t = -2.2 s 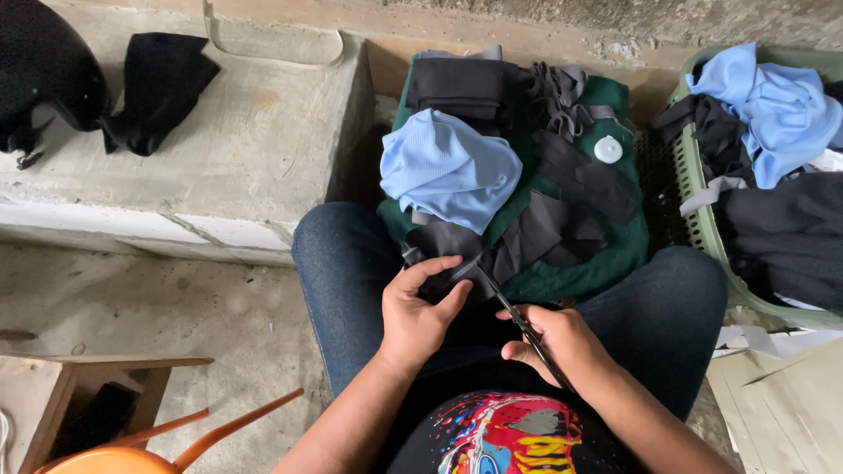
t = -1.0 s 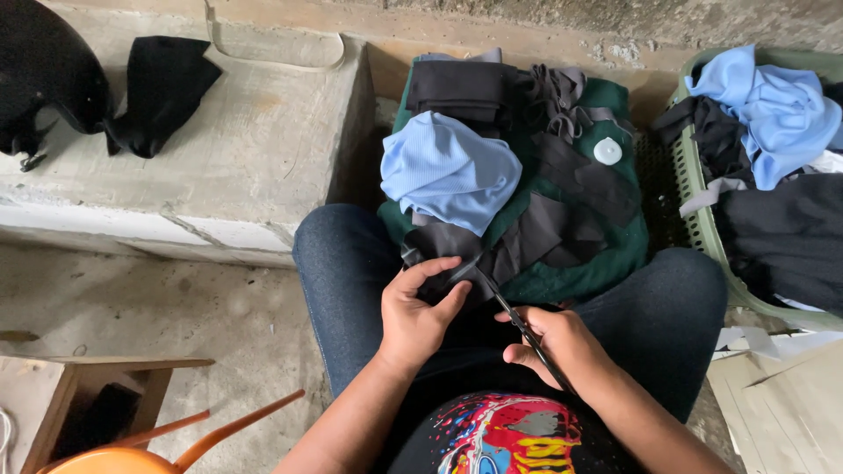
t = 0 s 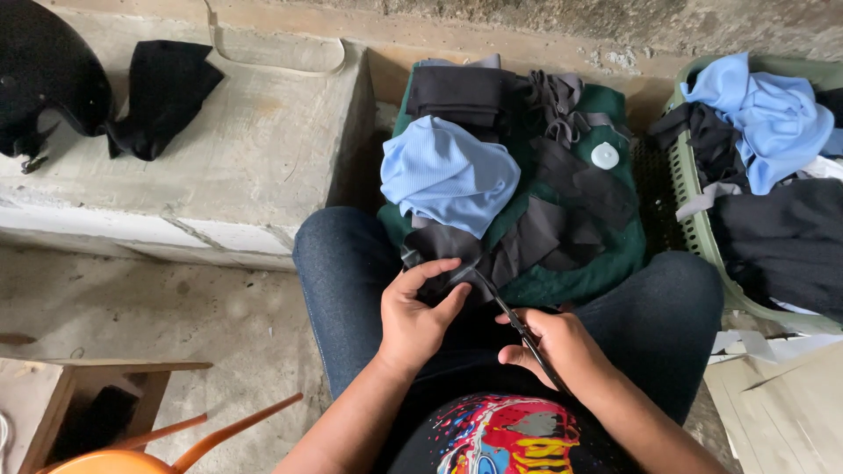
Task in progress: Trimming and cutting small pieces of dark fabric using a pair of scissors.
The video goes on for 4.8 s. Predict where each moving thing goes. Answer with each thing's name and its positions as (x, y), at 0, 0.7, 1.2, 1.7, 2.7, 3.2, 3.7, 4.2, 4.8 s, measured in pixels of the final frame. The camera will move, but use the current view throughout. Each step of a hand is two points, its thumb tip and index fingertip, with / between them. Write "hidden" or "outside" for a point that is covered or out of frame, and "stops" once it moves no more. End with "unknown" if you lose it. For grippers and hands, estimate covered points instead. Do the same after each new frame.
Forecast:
black-handled scissors: (523, 330) (556, 289) (549, 292) (560, 293) (545, 316) (551, 285) (559, 294) (564, 292) (585, 346)
small dark gray fabric piece with seam: (449, 259) (488, 295) (492, 298) (494, 300) (487, 339) (497, 317) (497, 325) (496, 326) (488, 325)
left hand: (465, 286)/(456, 265) (484, 325)/(485, 291) (493, 329)/(497, 301) (492, 326)/(498, 298) (486, 294)/(506, 314) (503, 323)/(495, 329) (499, 318)/(498, 319) (508, 329)/(509, 315) (500, 323)/(498, 312)
right hand: (495, 355)/(500, 321) (519, 315)/(523, 276) (511, 325)/(524, 272) (529, 315)/(530, 278) (510, 331)/(516, 314) (522, 307)/(521, 279) (527, 328)/(527, 287) (530, 322)/(531, 284) (578, 349)/(551, 334)

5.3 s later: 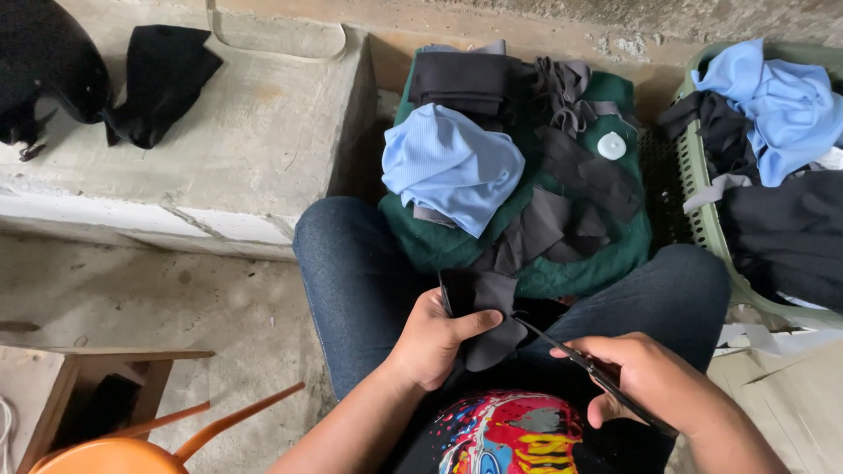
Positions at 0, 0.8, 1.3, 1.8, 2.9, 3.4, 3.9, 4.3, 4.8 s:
black-handled scissors: (595, 371) (592, 372) (591, 371) (599, 372) (595, 266) (586, 276) (630, 368) (618, 367) (611, 367)
small dark gray fabric piece with seam: (486, 317) (488, 319) (488, 318) (485, 316) (524, 277) (516, 284) (499, 307) stops
left hand: (501, 317)/(492, 307) (503, 320)/(498, 308) (504, 319)/(497, 307) (502, 319)/(495, 306) (485, 299)/(456, 245) (510, 312)/(510, 302) (493, 304)/(492, 292) (495, 314)/(490, 303) (507, 322)/(488, 301)
right hand: (573, 415)/(558, 356) (568, 407)/(552, 352) (574, 398)/(552, 352) (579, 420)/(563, 349) (540, 265)/(566, 241) (543, 284)/(558, 257) (615, 366)/(582, 368) (611, 397)/(568, 371) (596, 361)/(565, 375)

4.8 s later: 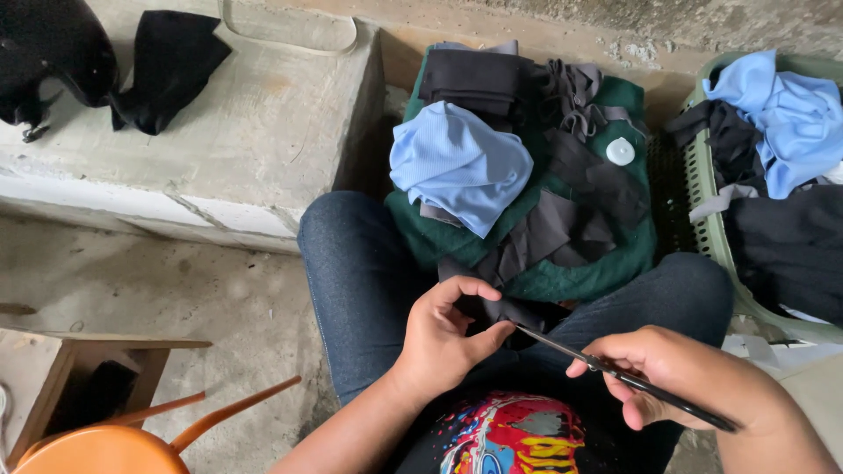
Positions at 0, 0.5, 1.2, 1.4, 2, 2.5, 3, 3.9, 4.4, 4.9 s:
black-handled scissors: (615, 373) (613, 380) (620, 383) (620, 382) (614, 381) (613, 380) (613, 382) (614, 369) (572, 323) (575, 321)
left hand: (513, 323)/(495, 301) (514, 324)/(503, 298) (510, 326)/(505, 311) (511, 328)/(506, 311) (511, 337)/(507, 311) (509, 338)/(507, 311) (509, 341)/(509, 313) (502, 311)/(508, 295) (512, 315)/(512, 295) (516, 322)/(516, 305)
right hand: (601, 366)/(568, 379) (603, 411)/(573, 390) (602, 412)/(581, 390) (604, 413)/(580, 386) (598, 413)/(574, 381) (607, 407)/(573, 386) (594, 416)/(577, 381) (578, 395)/(577, 356) (527, 328)/(545, 293) (533, 329)/(547, 294)

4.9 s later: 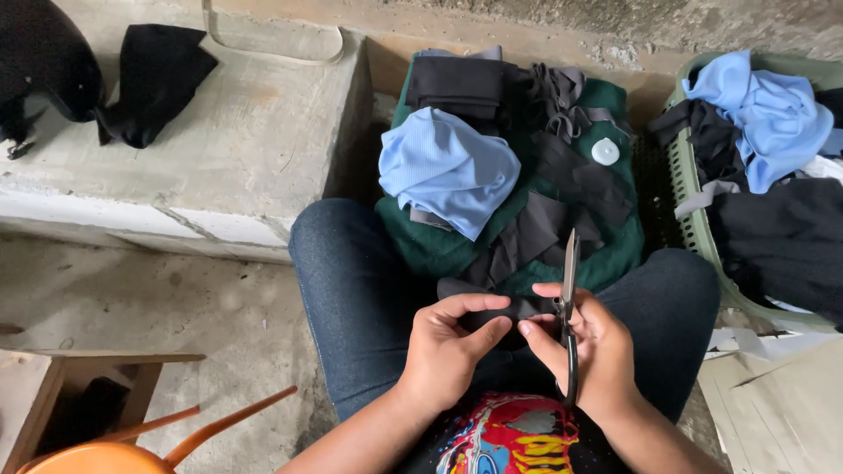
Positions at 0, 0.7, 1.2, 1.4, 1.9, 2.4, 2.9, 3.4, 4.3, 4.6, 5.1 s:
black-handled scissors: (566, 317) (561, 303) (574, 315) (595, 327) (567, 346) (540, 342) (555, 291) (552, 289) (585, 334) (611, 392) (611, 392)
small dark gray fabric piece with seam: (503, 309) (502, 308) (497, 311) (500, 311) (496, 314) (484, 312) (496, 316) (514, 346) (510, 359) (503, 342) (505, 335)
left hand: (509, 320)/(508, 303) (508, 319)/(509, 308) (506, 318)/(498, 301) (508, 322)/(500, 302) (515, 332)/(507, 306) (497, 318)/(510, 301) (506, 323)/(514, 306) (507, 330)/(505, 326) stops
right hand: (526, 327)/(538, 292) (524, 336)/(523, 297) (536, 330)/(543, 292) (547, 338)/(561, 297) (525, 337)/(536, 303) (526, 325)/(522, 297) (521, 314)/(524, 274) (524, 320)/(519, 282) (555, 360)/(552, 307) (597, 386)/(563, 385) (609, 386)/(570, 396)

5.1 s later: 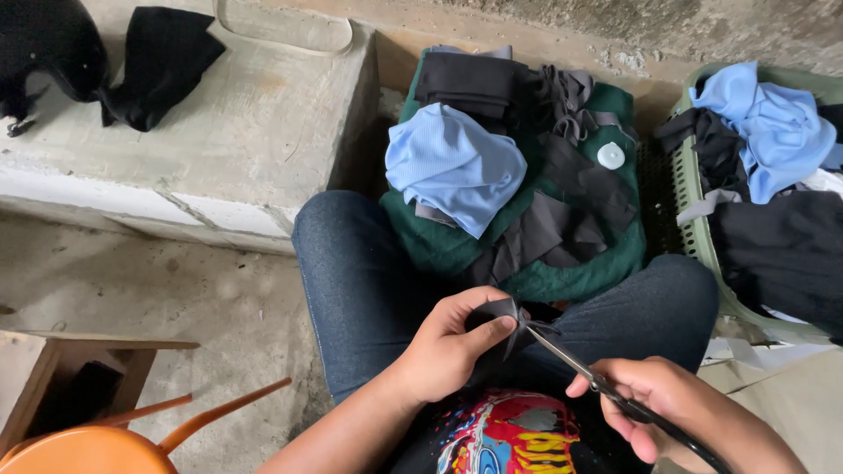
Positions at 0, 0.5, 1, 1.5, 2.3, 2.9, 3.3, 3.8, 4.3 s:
black-handled scissors: (611, 392) (603, 387) (621, 393) (620, 396) (604, 392) (591, 395) stops
small dark gray fabric piece with seam: (510, 332) (501, 333) (505, 350) (512, 356) (517, 354) (522, 359) stops
left hand: (514, 317)/(515, 327) (510, 312)/(509, 324) (509, 324)/(518, 308) (514, 336)/(515, 324) (520, 322)/(519, 322) (518, 326)/(513, 324) (516, 325)/(513, 318) (517, 323)/(516, 319) (519, 316)/(510, 320)
right hand: (609, 387)/(570, 396) (577, 421)/(567, 376) (608, 427)/(575, 388) (606, 388)/(586, 422) (592, 414)/(562, 391) (577, 398)/(549, 394) (573, 407)/(567, 421) (565, 400)/(583, 429) (574, 401)/(576, 425)

